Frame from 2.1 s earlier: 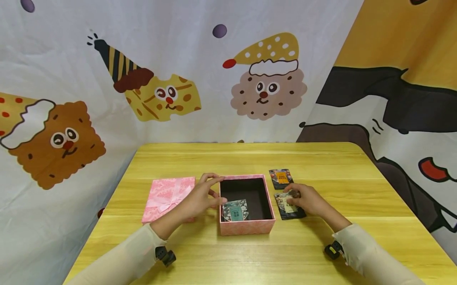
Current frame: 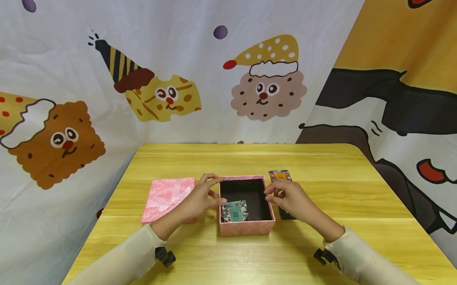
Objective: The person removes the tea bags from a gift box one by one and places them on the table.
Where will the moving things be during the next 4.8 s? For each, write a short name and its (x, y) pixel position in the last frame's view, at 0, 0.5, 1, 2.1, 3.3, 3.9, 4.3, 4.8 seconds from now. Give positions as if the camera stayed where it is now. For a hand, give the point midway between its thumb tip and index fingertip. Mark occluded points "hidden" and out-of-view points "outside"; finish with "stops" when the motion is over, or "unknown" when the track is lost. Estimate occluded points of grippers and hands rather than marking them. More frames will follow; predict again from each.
tea bag with teal label: (236, 212) (236, 212) (236, 212) (232, 211) (234, 207) (245, 197) (258, 193) (280, 194)
right hand: (267, 198) (252, 204) (235, 203) (235, 204) (229, 204) (242, 191) (257, 182) (280, 183)

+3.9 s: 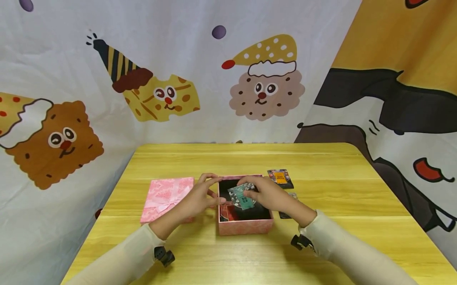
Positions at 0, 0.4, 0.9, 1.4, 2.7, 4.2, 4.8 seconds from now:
tea bag with teal label: (243, 196) (257, 192) (278, 193) (290, 195) (298, 230) (294, 233) (294, 233)
right hand: (241, 190) (256, 181) (278, 182) (291, 185) (298, 219) (290, 210) (280, 205)

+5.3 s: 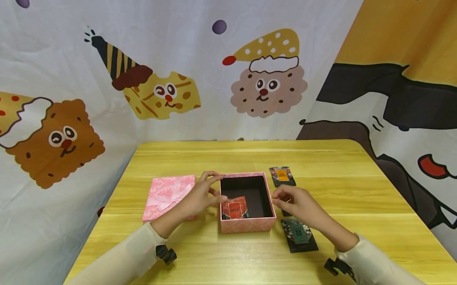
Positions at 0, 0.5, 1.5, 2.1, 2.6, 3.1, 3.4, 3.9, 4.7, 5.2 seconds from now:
tea bag with red label: (234, 209) (234, 209) (234, 209) (230, 210) (230, 209) (231, 208) (233, 203) (235, 198) (265, 174) (284, 169)
right hand: (274, 202) (267, 200) (230, 198) (231, 203) (232, 203) (229, 212) (230, 205) (231, 194) (267, 166) (288, 159)

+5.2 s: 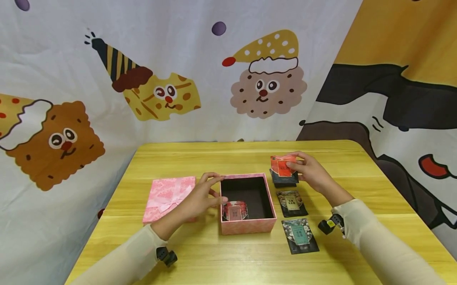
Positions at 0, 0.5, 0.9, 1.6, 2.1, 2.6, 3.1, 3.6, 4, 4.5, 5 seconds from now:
tea bag with red label: (284, 169) (296, 168) (304, 167) (308, 171) stops
right hand: (288, 159) (300, 158) (311, 158) (315, 163) (317, 165) (313, 163) (300, 164) (289, 167) (280, 171) (269, 179) (256, 185)

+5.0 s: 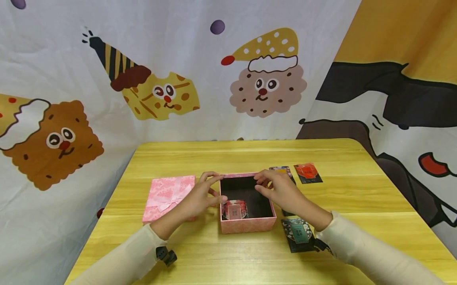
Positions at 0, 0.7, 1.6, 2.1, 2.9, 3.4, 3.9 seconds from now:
tea bag with pink label: (234, 211) (234, 211) (230, 209) (231, 208) (234, 203) (241, 194) (252, 188)
right hand: (256, 185) (236, 195) (230, 206) (232, 206) (231, 202) (238, 189) (250, 181)

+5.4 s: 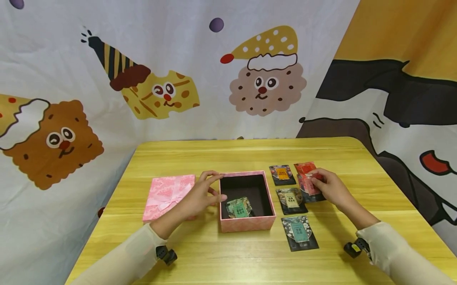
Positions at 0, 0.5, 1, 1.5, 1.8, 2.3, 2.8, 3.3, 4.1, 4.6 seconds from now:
tea bag with pink label: (311, 187) (321, 192) (320, 198) stops
right hand: (312, 177) (319, 183) (322, 188) (323, 189) (323, 184) (308, 182) (298, 182) (285, 184) (255, 193) (238, 198)

